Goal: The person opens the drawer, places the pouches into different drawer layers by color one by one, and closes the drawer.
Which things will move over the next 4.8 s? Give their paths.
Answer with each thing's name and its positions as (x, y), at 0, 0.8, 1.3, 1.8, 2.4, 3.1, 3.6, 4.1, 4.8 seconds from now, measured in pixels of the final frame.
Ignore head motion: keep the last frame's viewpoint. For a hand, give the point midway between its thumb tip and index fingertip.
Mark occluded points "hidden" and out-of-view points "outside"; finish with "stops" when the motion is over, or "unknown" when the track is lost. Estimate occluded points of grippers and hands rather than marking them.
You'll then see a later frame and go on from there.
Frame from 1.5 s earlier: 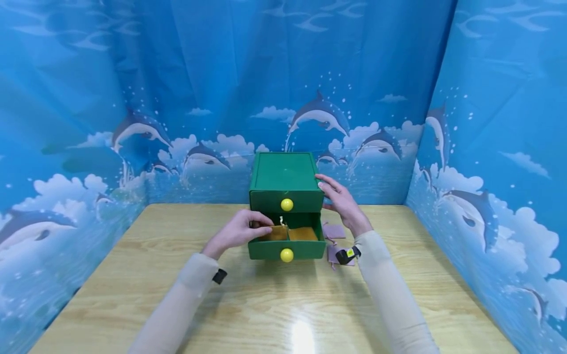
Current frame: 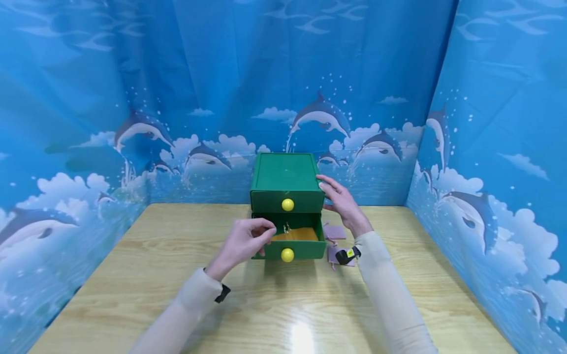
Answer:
green drawer with yellow knob: (288, 245) (288, 244) (289, 243) (288, 238) (288, 233) (288, 230) (288, 225) stops
left hand: (276, 234) (291, 257) (291, 255) (291, 250) (290, 239) (291, 233) (290, 228) (289, 225) (286, 225)

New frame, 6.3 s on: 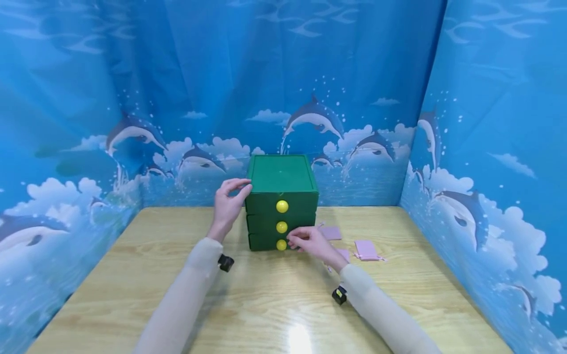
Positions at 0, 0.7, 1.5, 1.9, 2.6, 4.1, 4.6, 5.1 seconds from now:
green drawer with yellow knob: (282, 242) (280, 242) (280, 245) (280, 248) (280, 253) (281, 258) stops
right hand: (287, 239) (278, 246) (278, 251) (278, 256) (279, 263) (280, 271) (286, 263) (298, 250)

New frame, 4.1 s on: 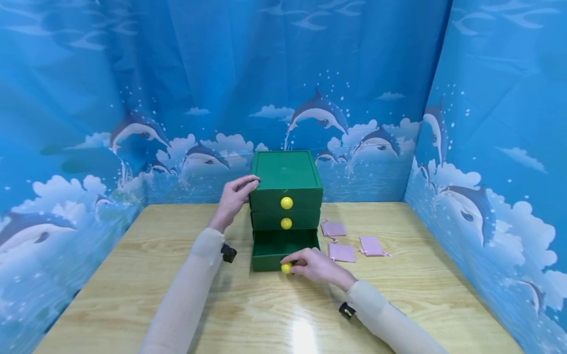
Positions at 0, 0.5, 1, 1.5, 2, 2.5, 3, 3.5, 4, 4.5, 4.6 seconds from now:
pink drawstring pouch: (342, 253) (342, 253) (342, 253) (342, 253) (342, 253) (342, 253) (339, 255) (340, 257) (335, 248) (326, 241) (324, 240)
right hand: (285, 268) (291, 260) (303, 246) (315, 243) (328, 246) (333, 248) (331, 252) (329, 250) (329, 237) (321, 229) (319, 229)

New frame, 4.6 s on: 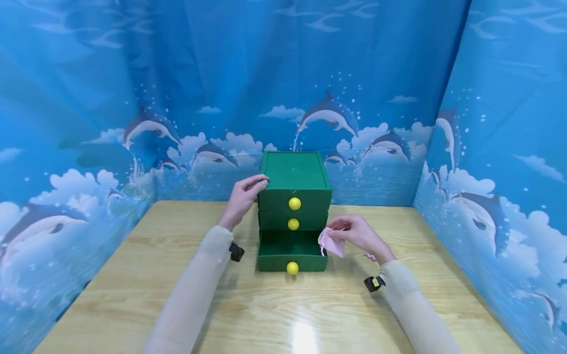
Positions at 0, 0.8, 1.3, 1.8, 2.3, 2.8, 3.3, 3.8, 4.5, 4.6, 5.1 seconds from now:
pink drawstring pouch: (332, 242) (311, 241) (302, 241) (292, 240) (284, 243) (277, 249) stops
right hand: (326, 231) (309, 230) (299, 231) (290, 230) (280, 234) (272, 241) (274, 237) (280, 238) (305, 231) (307, 231) (320, 228)

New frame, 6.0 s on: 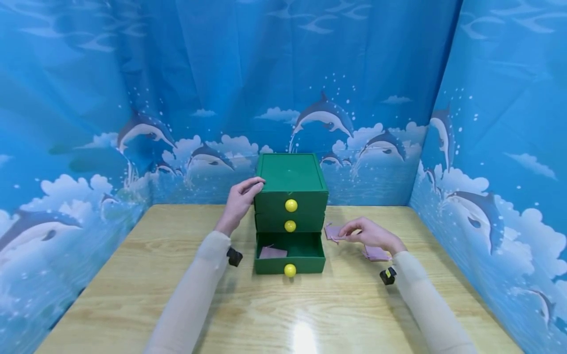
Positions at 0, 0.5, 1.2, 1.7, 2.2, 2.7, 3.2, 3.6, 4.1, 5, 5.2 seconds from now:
pink drawstring pouch: (376, 253) (376, 253) (376, 253) (378, 255) (376, 257) (369, 252) (361, 248) (351, 245) (337, 240) (314, 238) (309, 238)
right hand: (342, 238) (357, 247) (367, 254) (368, 257) (366, 256) (360, 246) (352, 241) (343, 237) (332, 229) (311, 228) (308, 228)

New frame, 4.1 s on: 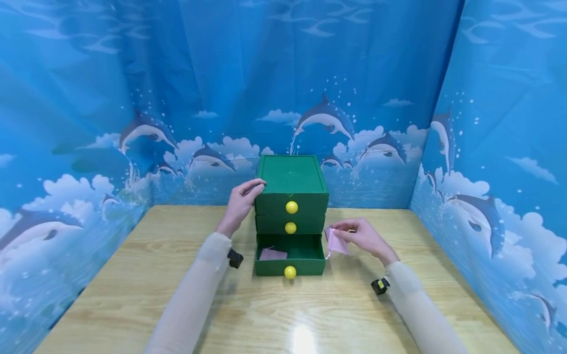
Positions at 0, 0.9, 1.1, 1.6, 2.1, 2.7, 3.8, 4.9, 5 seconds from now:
pink drawstring pouch: (338, 242) (315, 240) (310, 240) (300, 242) (297, 247) (289, 253) stops
right hand: (333, 231) (312, 229) (308, 230) (298, 233) (294, 239) (284, 247) (300, 236) (326, 226) (328, 227)

